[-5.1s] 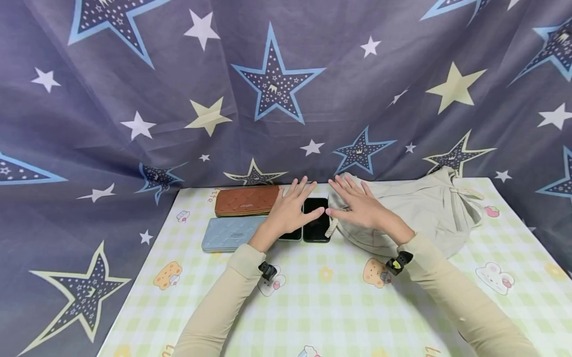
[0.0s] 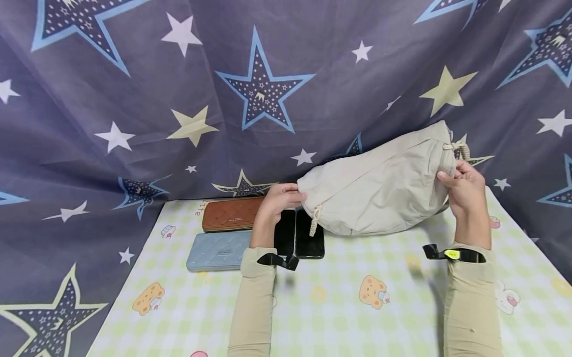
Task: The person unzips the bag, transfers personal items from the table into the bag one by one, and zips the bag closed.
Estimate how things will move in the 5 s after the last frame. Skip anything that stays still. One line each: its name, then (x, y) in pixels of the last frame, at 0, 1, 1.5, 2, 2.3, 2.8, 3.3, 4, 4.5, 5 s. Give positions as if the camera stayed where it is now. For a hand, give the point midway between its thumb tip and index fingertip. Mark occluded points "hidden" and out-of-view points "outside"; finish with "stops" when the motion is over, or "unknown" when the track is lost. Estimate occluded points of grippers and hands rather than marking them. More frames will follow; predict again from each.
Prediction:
beige fabric zip bag: (381, 186) (380, 216) (390, 189) (382, 193) (383, 193) (384, 197) (385, 203) (378, 195) (370, 195) (372, 190)
left hand: (298, 192) (304, 194) (293, 180) (292, 182) (291, 184) (303, 181) (336, 207) (313, 196) (289, 199) (298, 177)

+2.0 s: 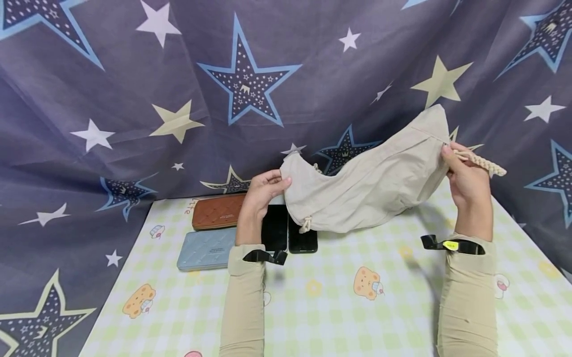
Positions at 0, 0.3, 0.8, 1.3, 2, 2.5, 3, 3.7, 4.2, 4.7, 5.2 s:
beige fabric zip bag: (373, 185) (374, 185) (375, 190) (376, 196) (369, 187) (361, 189) (362, 183) (367, 191) (368, 197) (368, 204) (370, 209)
left hand: (282, 177) (281, 179) (294, 176) (327, 201) (304, 191) (279, 194) (288, 172) (309, 178) (320, 187) (324, 198) (311, 188)

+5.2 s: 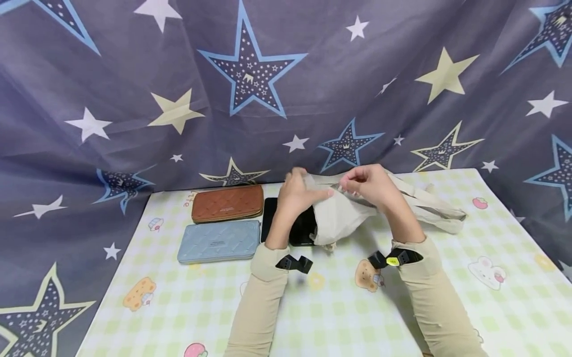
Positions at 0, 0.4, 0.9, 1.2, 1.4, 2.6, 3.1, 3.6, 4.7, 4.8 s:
beige fabric zip bag: (374, 204) (386, 225) (390, 227) (390, 227) (390, 222) (384, 204) stops
left hand: (314, 182) (335, 217) (344, 226) (352, 236) (347, 223) (323, 168) (334, 179) (326, 170) (320, 166) (320, 166)
right hand: (334, 185) (337, 210) (353, 213) (356, 209) (352, 207) (344, 188) (341, 187) (346, 183) (353, 190) (353, 188)

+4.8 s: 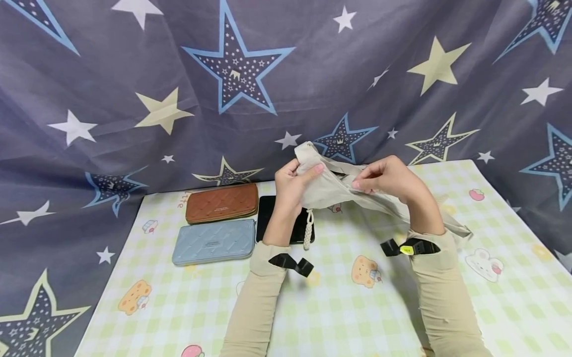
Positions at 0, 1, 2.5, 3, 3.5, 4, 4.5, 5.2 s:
beige fabric zip bag: (376, 199) (365, 186) (365, 181) stops
left hand: (312, 163) (304, 161) (295, 162) (294, 163) (292, 162) (291, 162) (285, 160) (277, 162)
right hand: (346, 185) (366, 178) (390, 169) (394, 173) (394, 173) (394, 176) (405, 175) (413, 179)

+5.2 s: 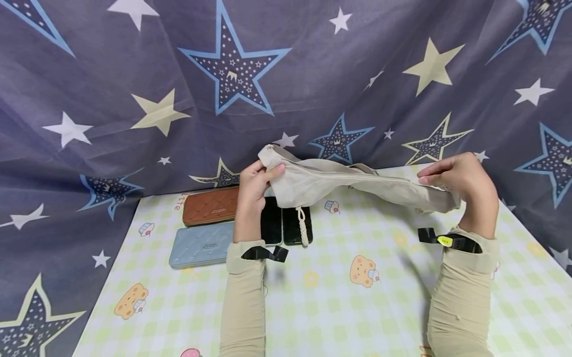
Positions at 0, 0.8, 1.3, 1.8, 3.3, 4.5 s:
beige fabric zip bag: (358, 181) (357, 180) (357, 180) (356, 179) (337, 190) (360, 220)
left hand: (274, 163) (274, 163) (274, 162) (275, 161) (281, 163) (325, 174)
right hand: (409, 178) (423, 174) (434, 171) (428, 178) (333, 206) (340, 190)

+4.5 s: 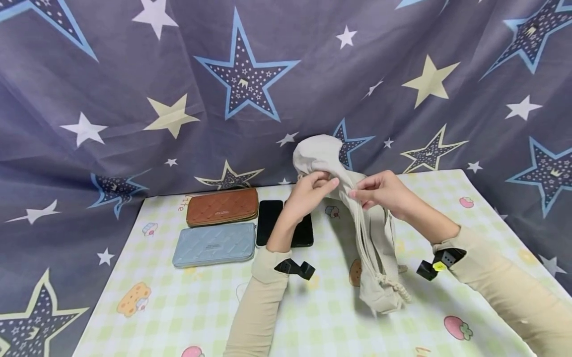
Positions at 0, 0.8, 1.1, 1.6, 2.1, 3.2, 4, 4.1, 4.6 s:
beige fabric zip bag: (361, 223) (359, 231) (358, 229) (357, 232) (351, 227) (357, 200) (352, 212) (351, 212) (350, 216)
left hand: (328, 178) (334, 190) (322, 182) (326, 194) (310, 184) (304, 191) (301, 198) stops
right hand: (342, 194) (331, 205) (336, 200) (332, 204) (349, 197) (372, 166) (351, 189) stops

